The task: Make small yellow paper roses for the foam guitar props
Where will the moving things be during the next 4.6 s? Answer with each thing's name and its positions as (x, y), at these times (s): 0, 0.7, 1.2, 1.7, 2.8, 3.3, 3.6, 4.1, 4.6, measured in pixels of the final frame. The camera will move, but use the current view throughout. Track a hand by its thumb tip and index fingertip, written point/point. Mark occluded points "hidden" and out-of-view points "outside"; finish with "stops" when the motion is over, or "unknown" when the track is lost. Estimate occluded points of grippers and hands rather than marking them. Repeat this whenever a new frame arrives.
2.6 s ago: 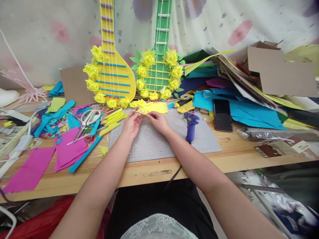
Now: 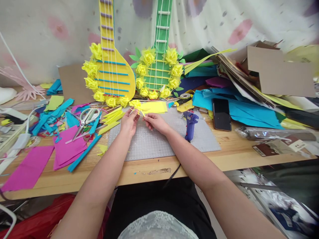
yellow paper rose: (137, 106) (138, 106) (137, 106) (137, 106) (141, 108) (142, 107) (147, 109) stops
thin wooden stick: (141, 116) (141, 114) (141, 113) (141, 114) (139, 114) (132, 111) (137, 113) stops
left hand: (138, 109)/(134, 107) (139, 111)/(133, 108) (140, 113)/(134, 108) (139, 112)/(134, 109) (138, 111)/(129, 108) (140, 111)/(129, 104) (145, 113)/(136, 105) stops
right hand: (143, 117)/(144, 121) (145, 115)/(148, 117) (146, 116)/(147, 119) (145, 116)/(147, 117) (147, 117)/(148, 120) (147, 117)/(147, 108) (149, 111)/(149, 105) (151, 112)/(150, 106) (150, 111)/(153, 106)

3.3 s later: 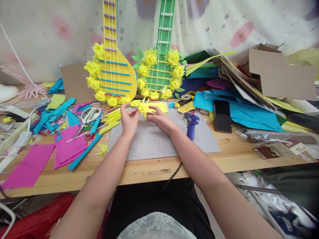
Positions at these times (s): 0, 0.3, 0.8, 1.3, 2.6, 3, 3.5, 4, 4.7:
yellow paper rose: (144, 108) (148, 109) (150, 110) (150, 110) (139, 107) stops
thin wooden stick: (134, 112) (138, 113) (140, 114) (140, 114) (140, 118) (139, 119) (141, 117) stops
left hand: (141, 111)/(131, 104) (146, 113)/(138, 105) (146, 115)/(139, 105) (147, 113)/(140, 107) (137, 111)/(129, 113) (136, 112)/(126, 114) (138, 112)/(130, 112) (139, 113)/(127, 112) (138, 112)/(127, 112)
right hand: (148, 117)/(148, 109) (150, 112)/(150, 106) (152, 112)/(152, 107) (151, 112)/(154, 107) (143, 120)/(146, 119) (143, 122)/(145, 121) (144, 119)/(146, 120) stops

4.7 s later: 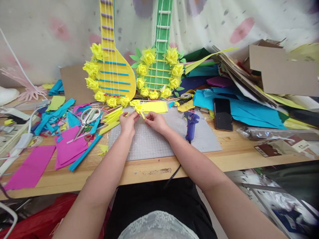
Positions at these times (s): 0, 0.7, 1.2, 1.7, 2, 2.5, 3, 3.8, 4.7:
yellow paper rose: (138, 107) (138, 106) (138, 106) (129, 104) (128, 104) (143, 111) (148, 107) (147, 108) (145, 109)
thin wooden stick: (142, 118) (142, 117) (142, 117) (143, 117) (144, 112) (150, 102) (156, 98) (154, 100) (151, 102)
left hand: (137, 112)/(126, 112) (135, 111)/(125, 112) (136, 112)/(126, 112) (129, 109)/(120, 111) (126, 109)/(121, 110) (138, 113)/(133, 111) (141, 112)/(144, 113) (143, 115)/(141, 112) (140, 114)/(136, 106)
right hand: (145, 120)/(146, 120) (146, 119)/(146, 120) (145, 121)/(147, 120) (149, 121)/(149, 120) (149, 117)/(152, 118) (153, 108)/(153, 111) (156, 105)/(157, 106) (155, 107)/(156, 107) (153, 109)/(153, 109)

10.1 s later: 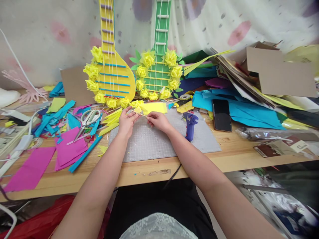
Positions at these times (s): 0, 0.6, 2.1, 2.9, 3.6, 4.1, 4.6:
left hand: (139, 114)/(132, 107) (139, 114)/(133, 107) (137, 114)/(131, 112) (134, 111)/(125, 115) (137, 114)/(130, 112) stops

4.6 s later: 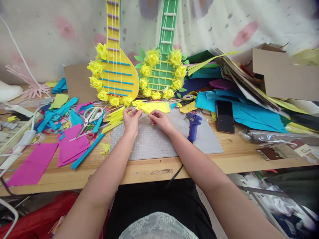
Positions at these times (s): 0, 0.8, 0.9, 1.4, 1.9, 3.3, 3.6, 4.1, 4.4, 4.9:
yellow paper rose: (140, 106) (149, 107) (149, 107) (150, 109) (149, 108) (144, 109) (145, 110) (145, 110) (145, 110) (142, 109)
thin wooden stick: (144, 113) (143, 114) (142, 114) (141, 115) hidden (145, 115) (146, 116) (146, 116) (147, 116) (149, 117)
left hand: (141, 110)/(131, 110) (147, 114)/(141, 104) (148, 114)/(141, 104) (149, 112)/(139, 106) (145, 111)/(136, 109) (140, 112)/(131, 111) (140, 111)/(131, 112) (142, 113)/(131, 112) (141, 112)/(131, 111) (140, 112)/(130, 111)
right hand: (148, 115)/(150, 117) (147, 110)/(143, 108) (147, 109)/(144, 109) (149, 109)/(146, 108) (154, 109)/(154, 105) (148, 117)/(150, 119) (148, 116)/(150, 119) (148, 118)/(149, 121) (148, 118)/(150, 120) (150, 120)/(152, 119)

